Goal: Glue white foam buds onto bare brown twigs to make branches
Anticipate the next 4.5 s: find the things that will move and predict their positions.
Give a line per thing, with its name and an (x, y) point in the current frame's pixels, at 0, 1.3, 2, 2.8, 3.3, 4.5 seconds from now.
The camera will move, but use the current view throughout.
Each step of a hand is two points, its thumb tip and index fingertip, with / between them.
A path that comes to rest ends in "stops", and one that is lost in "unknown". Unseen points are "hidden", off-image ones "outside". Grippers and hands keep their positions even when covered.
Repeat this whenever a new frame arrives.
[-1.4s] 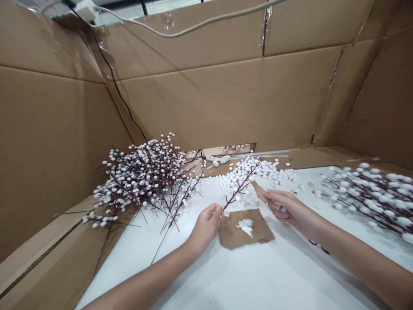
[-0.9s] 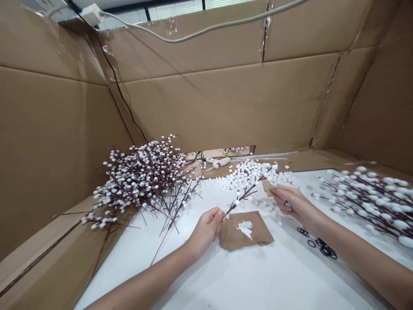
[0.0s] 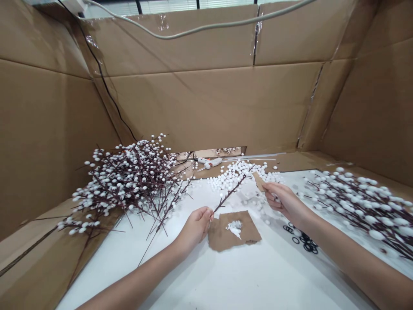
brown twig with white buds: (230, 192) (230, 188) (235, 196) (230, 191) (225, 183) (237, 188)
small cardboard glue applicator strip: (259, 182) (258, 184) (267, 176) (254, 194) (252, 226) hidden
left hand: (216, 206)/(211, 221) (215, 204)/(212, 220) (217, 210)/(213, 224) (214, 207)/(209, 222) (211, 207)/(205, 219) (219, 215)/(218, 225)
right hand: (261, 185)/(272, 194) (260, 186)/(269, 195) (266, 179)/(276, 187) (254, 193)/(267, 201) (246, 222)/(261, 228) (242, 205)/(240, 210)

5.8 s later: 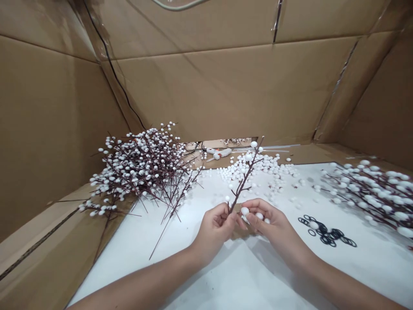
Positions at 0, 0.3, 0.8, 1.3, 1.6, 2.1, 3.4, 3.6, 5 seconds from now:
brown twig with white buds: (245, 178) (247, 179) (250, 182) (254, 185) (257, 185) (261, 186) (240, 191) (239, 198) (247, 215)
white foam bud: (245, 211) (245, 211) (245, 215) (246, 220) (246, 221) (247, 224) (231, 223) (234, 228) (240, 245)
white foam bud: (259, 216) (259, 216) (260, 220) (259, 223) (259, 224) (259, 227) (286, 205) (285, 200) (256, 211)
left hand: (239, 210)/(232, 224) (241, 212)/(230, 226) (242, 215)/(233, 230) (245, 219)/(237, 234) (245, 219)/(238, 234) (246, 222)/(243, 235) (238, 201)/(232, 200) (240, 204)/(234, 204) (248, 212)/(244, 216)
right hand: (245, 211)/(242, 211) (244, 211)/(240, 210) (246, 215)/(240, 215) (246, 219)/(243, 224) (246, 221)/(244, 225) (246, 223)/(244, 228) (277, 184)/(282, 208) (276, 192)/(281, 203) (260, 209)/(250, 208)

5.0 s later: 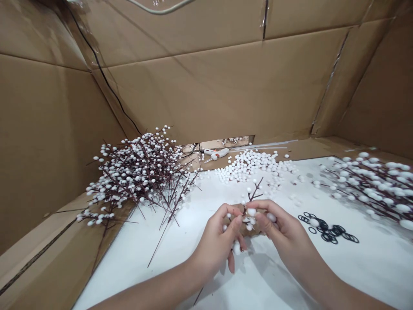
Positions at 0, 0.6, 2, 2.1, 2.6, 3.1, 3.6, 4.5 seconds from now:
brown twig with white buds: (244, 217) (244, 220) (242, 225) (242, 225) (229, 245) (221, 244) (223, 249) (229, 255)
white foam bud: (237, 248) hidden (244, 259) (239, 258) hidden hidden hidden hidden
white foam bud: (252, 212) (251, 214) (249, 216) (248, 217) (236, 233) (226, 227) (225, 237) (227, 243)
white foam bud: hidden hidden hidden hidden hidden (272, 212) (266, 213) (252, 210)
left hand: (244, 214)/(241, 218) (246, 217)/(241, 223) (242, 215)/(241, 215) (234, 208)/(237, 208) (246, 211)/(243, 217) (241, 211)/(236, 210) (245, 219)/(243, 228) (247, 218)/(241, 230)
right hand: (255, 210)/(246, 209) (256, 213)/(244, 212) (252, 214)/(242, 212) (252, 215)/(240, 214) (247, 238)/(225, 229) (266, 190)/(258, 202) (262, 194)/(259, 208) (256, 205)/(246, 203)

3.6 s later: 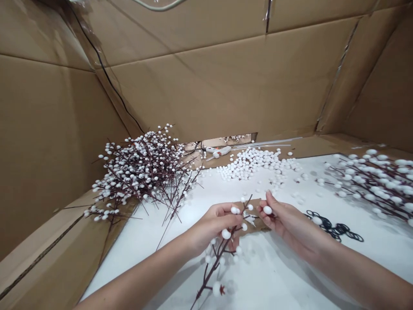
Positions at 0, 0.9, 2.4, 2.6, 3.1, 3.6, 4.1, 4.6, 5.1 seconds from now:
brown twig with white buds: (223, 245) (229, 251) (234, 255) (234, 256) (233, 256) (233, 254) (239, 258) (238, 262) (238, 265)
white foam bud: (226, 233) (228, 239) (232, 251) (231, 252) (231, 252) hidden hidden hidden hidden
white foam bud: (267, 210) (253, 208) (253, 220) (252, 222) (251, 224) (246, 223) (244, 225) (247, 236) (248, 243)
white foam bud: hidden (274, 213) (271, 222) (270, 224) (270, 225) (266, 225) (274, 204) (261, 199) (256, 207)
left hand: (246, 217)/(244, 225) (247, 215)/(242, 227) (254, 223)/(242, 226) (252, 223)/(241, 226) (253, 225)/(243, 228) (246, 210)/(239, 213) (248, 214)/(241, 215) (254, 222)/(247, 223) (258, 225)/(249, 229)
right hand: (263, 191)/(260, 206) (257, 203)/(247, 200) (254, 215)/(249, 218) (253, 216)/(248, 219) (251, 219)/(248, 221) (246, 215)/(240, 220) (271, 189)/(275, 202) (262, 193)/(254, 193) (260, 196)/(251, 210)

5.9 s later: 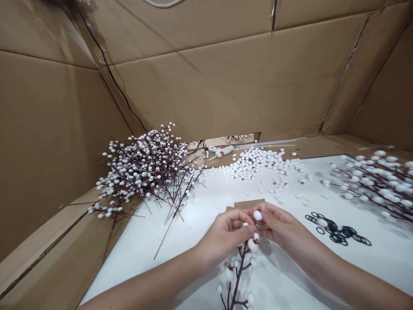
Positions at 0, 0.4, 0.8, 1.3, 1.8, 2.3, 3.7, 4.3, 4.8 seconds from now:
brown twig with white buds: (241, 267) (241, 267) (244, 268) (245, 270) (245, 269) (235, 244) outside hidden hidden
white foam bud: (257, 215) (257, 218) (258, 219) (259, 223) (257, 222) (225, 190) hidden hidden hidden
left hand: (263, 228)/(253, 231) (264, 226)/(253, 233) (264, 225)/(252, 232) (264, 228)/(254, 237) (262, 228)/(252, 236) (232, 206)/(232, 202) (237, 229)/(234, 216) (222, 194)/(212, 212) (187, 205)/(181, 203)
right hand: (259, 203)/(251, 217) (258, 209)/(251, 222) (260, 211)/(249, 221) (261, 215)/(251, 226) (258, 214)/(249, 224) (260, 205)/(239, 218) outside (381, 205)/(355, 202) (296, 182)/(286, 184)

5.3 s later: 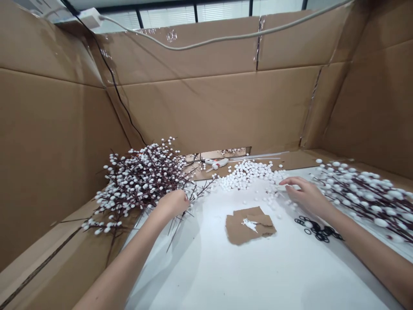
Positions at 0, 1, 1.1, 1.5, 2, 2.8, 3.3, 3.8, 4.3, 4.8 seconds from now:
brown twig with a few white buds: (197, 195) (199, 171) (193, 166) (198, 166) (224, 185) (229, 185) (229, 185) (230, 186) (231, 187) (239, 186)
long sparse brown twig: (181, 217) (188, 221) (186, 223) (191, 223) stops
small handful of white foam buds: hidden hidden hidden hidden hidden hidden (268, 168) (278, 180) (294, 191) hidden
left hand: (188, 204)/(182, 211) (200, 184)/(199, 194) (194, 177)/(195, 187) (195, 177)/(197, 184) (221, 202)/(221, 212) (224, 202)/(224, 214) (224, 203)/(224, 215) (225, 202)/(225, 214) (226, 202)/(226, 215) (228, 205)/(230, 218)
right hand: (288, 186)/(280, 187) (285, 188)/(277, 190) (286, 188)/(278, 189) (287, 190)/(279, 189) (282, 175)/(276, 172) unknown

